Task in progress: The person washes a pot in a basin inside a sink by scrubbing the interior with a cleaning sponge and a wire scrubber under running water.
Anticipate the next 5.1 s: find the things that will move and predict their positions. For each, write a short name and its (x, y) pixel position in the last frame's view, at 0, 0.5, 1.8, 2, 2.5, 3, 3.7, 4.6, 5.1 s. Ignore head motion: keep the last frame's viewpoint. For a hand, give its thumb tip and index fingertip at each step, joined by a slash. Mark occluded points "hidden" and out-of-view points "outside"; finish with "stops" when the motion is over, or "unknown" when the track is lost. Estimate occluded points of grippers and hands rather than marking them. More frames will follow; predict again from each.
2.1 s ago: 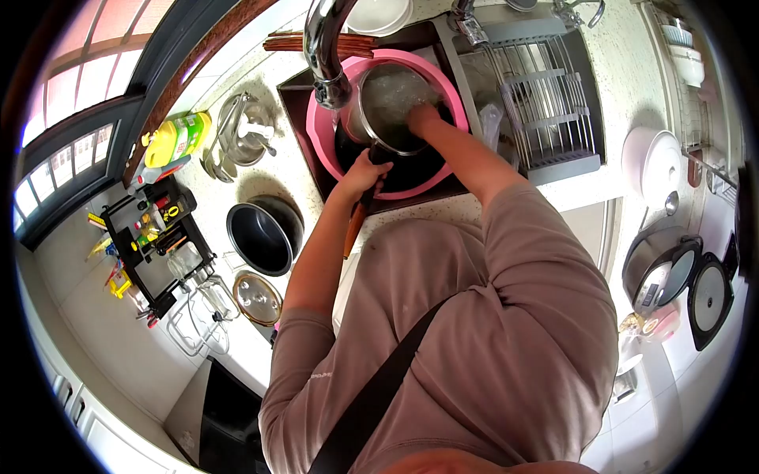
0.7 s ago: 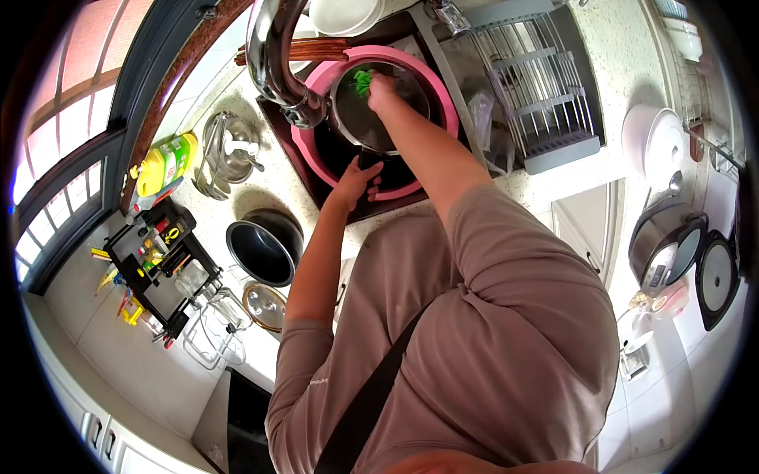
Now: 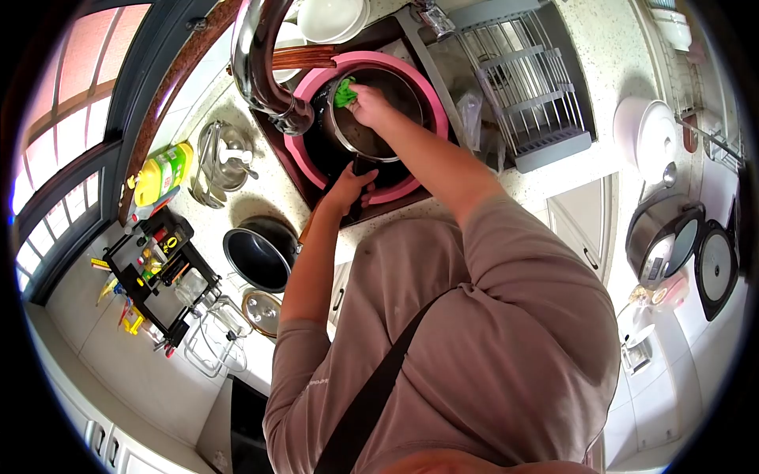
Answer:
steel pot with black handle: (376, 114) (367, 116) (378, 132) (379, 131) (378, 134) (376, 138) (369, 144) stops
green cleaning sponge cloth: (345, 92) (350, 146) hidden hidden hidden (381, 139) (375, 110) (295, 113) (244, 91)
left hand: (379, 172)/(370, 169) (371, 174)/(363, 174) (381, 191)/(371, 188) (381, 188)/(372, 186) (381, 191)/(371, 190) stops
right hand: (344, 86)/(340, 87) (342, 143)/(341, 144) (408, 146)/(406, 143) (405, 147)/(404, 143) (393, 164)/(394, 161) (376, 152)/(378, 139) (359, 124)/(361, 124) (270, 121)/(275, 114) (277, 123)/(280, 102)

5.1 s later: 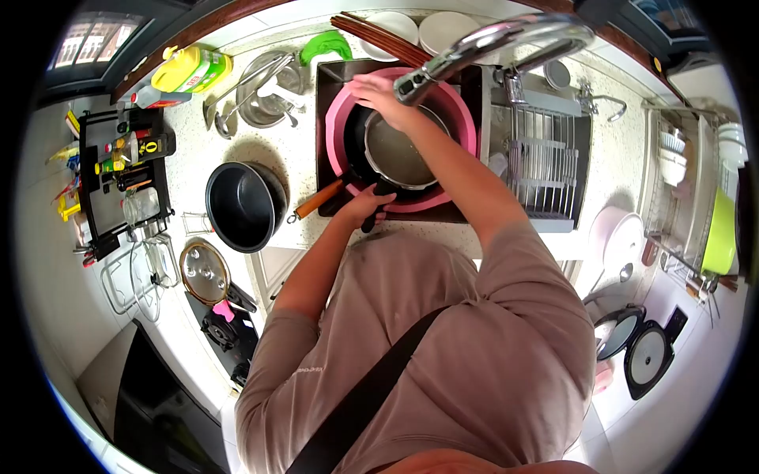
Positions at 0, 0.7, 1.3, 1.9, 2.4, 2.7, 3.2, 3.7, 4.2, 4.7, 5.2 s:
steel pot with black handle: (407, 148) (413, 138) (387, 132) (392, 134) (424, 147) (407, 150) (402, 143) (407, 134) (410, 132) (409, 135) (406, 151)
steel wire scrubber: hidden hidden hidden hidden hidden hidden outside outside outside outside (415, 151)
left hand: (396, 196)/(388, 194) (397, 181)/(401, 179) (390, 190)/(386, 191) (390, 203)/(385, 194) (401, 206)/(400, 195) (392, 204)/(387, 201) (389, 193)/(384, 199) (391, 173)/(390, 181) (391, 174)/(391, 183) (389, 180)/(388, 187) (389, 200)/(383, 199)
right hand: (355, 89)/(359, 75) (437, 158)/(453, 144) (396, 173)/(392, 165) (400, 169)/(398, 168) (502, 115)/(508, 107) (488, 121)/(493, 116) (414, 89)/(417, 68) (421, 40)/(426, 17) outside outside (417, 160)/(426, 149)

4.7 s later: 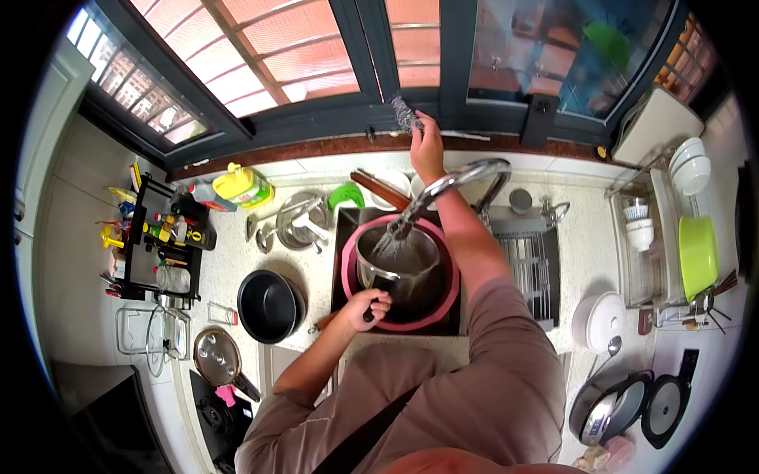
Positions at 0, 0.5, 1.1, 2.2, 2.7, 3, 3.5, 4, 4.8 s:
steel pot with black handle: (398, 261) (398, 274) (399, 274) (399, 276) (400, 275) (402, 273) (393, 266) (404, 274) (405, 275)
steel wire scrubber: (406, 115) (408, 277) (397, 259) hidden hidden hidden (367, 270) (372, 277) (394, 255)
left hand: (384, 292)/(383, 297) (385, 309)/(381, 309) (391, 313)/(388, 305) (398, 317)/(394, 314) (397, 319)/(394, 313) (391, 311)/(391, 307) (387, 315)/(380, 306) (389, 326)/(386, 314) (394, 328)/(390, 321)
right hand: (414, 127)/(418, 119) (408, 283)/(415, 275) (400, 275)/(399, 272) (417, 305)/(416, 309) (416, 310)/(416, 311) (414, 270)/(417, 265) (364, 257)/(362, 259) (370, 270)/(373, 270) (385, 260)/(386, 261)

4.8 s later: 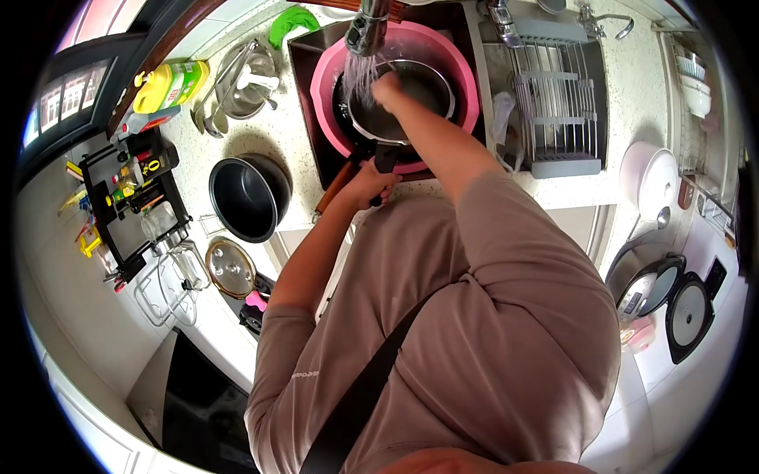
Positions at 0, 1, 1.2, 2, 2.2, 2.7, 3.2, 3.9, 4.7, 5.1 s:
steel pot with black handle: (401, 102) (395, 102) (399, 103) (403, 105) (403, 107) (398, 104) (401, 104) (410, 107) (383, 94) (384, 95)
steel wire scrubber: (382, 76) (375, 88) (390, 72) (385, 131) (384, 86) (384, 83) (365, 106) (416, 141) (374, 86) (370, 123)
left hand: (401, 179)/(393, 169) (395, 180)/(387, 162) (395, 181)/(389, 162) (387, 181)/(380, 163) (385, 180)/(381, 162) (384, 181)/(380, 166) (384, 182)/(381, 164) (380, 176)/(368, 150) (375, 164)/(365, 150) (369, 165)/(362, 152)
right hand: (371, 85)/(373, 86) (369, 76)/(368, 76) (384, 73)/(380, 73) (372, 140)/(370, 139) (373, 86)/(368, 89) (379, 82)/(380, 82) (359, 98)/(352, 98) (410, 144)/(408, 147) (379, 64)/(358, 71) (354, 115)/(359, 112)

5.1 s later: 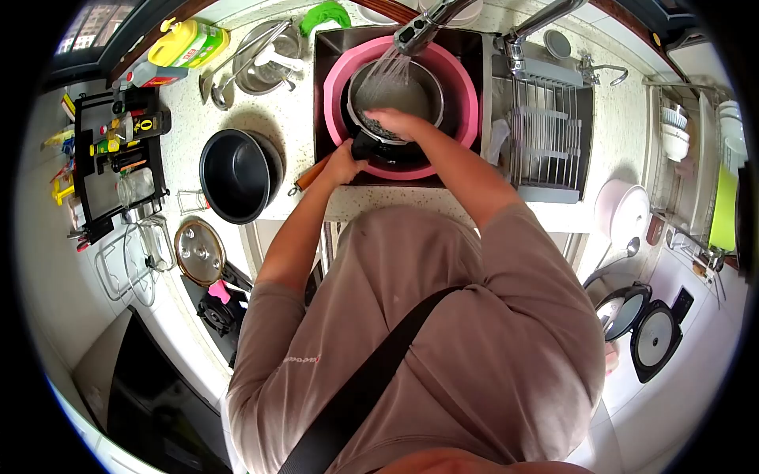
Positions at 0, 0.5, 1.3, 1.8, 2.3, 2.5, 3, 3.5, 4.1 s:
steel pot with black handle: (395, 102) (405, 109) (403, 113) (405, 117) (412, 120) (413, 114) (391, 96) (393, 98) (390, 103)
steel wire scrubber: (376, 126) (405, 144) (387, 144) (385, 142) (409, 151) (418, 135) (410, 85) (439, 78) (510, 74)
left hand: (368, 165)/(362, 152) (371, 166)/(359, 151) (364, 171)/(355, 148) (363, 171)/(355, 149) (368, 169)/(360, 153) (372, 168)/(365, 154) (381, 156)/(370, 156) (382, 157)/(370, 157) (377, 164)/(370, 161)
right hand: (364, 115)/(367, 114) (390, 140)/(392, 143) (376, 133)/(376, 139) (374, 128)/(373, 134) (407, 155)/(410, 151) (418, 136)/(418, 129) (400, 88)/(403, 80) (426, 83)/(451, 66) (499, 75)/(529, 74)

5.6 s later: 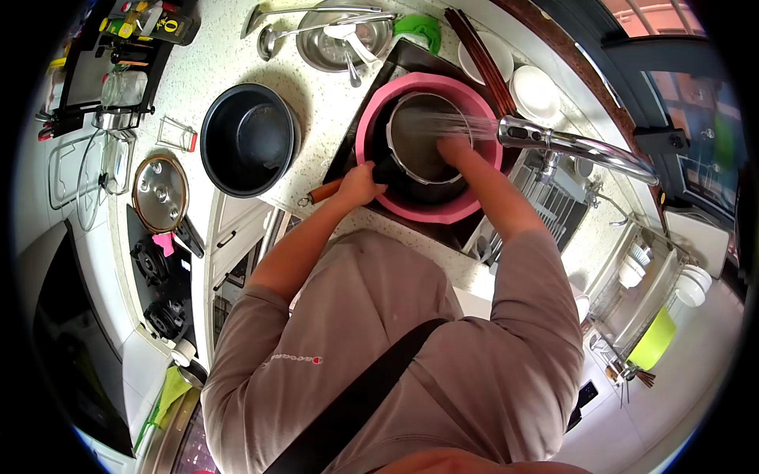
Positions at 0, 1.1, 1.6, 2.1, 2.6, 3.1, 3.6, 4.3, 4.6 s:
steel pot with black handle: (429, 137) (435, 147) (438, 148) (437, 154) (437, 157) (437, 157) (438, 158) stops
right hand: (442, 151)/(444, 146) (422, 173)/(422, 174) (452, 183)/(456, 179) (442, 183)/(441, 184) (448, 180)/(450, 173) (425, 192)/(425, 187) (452, 176)/(454, 176) (449, 174)/(453, 172) (445, 180)/(447, 176)

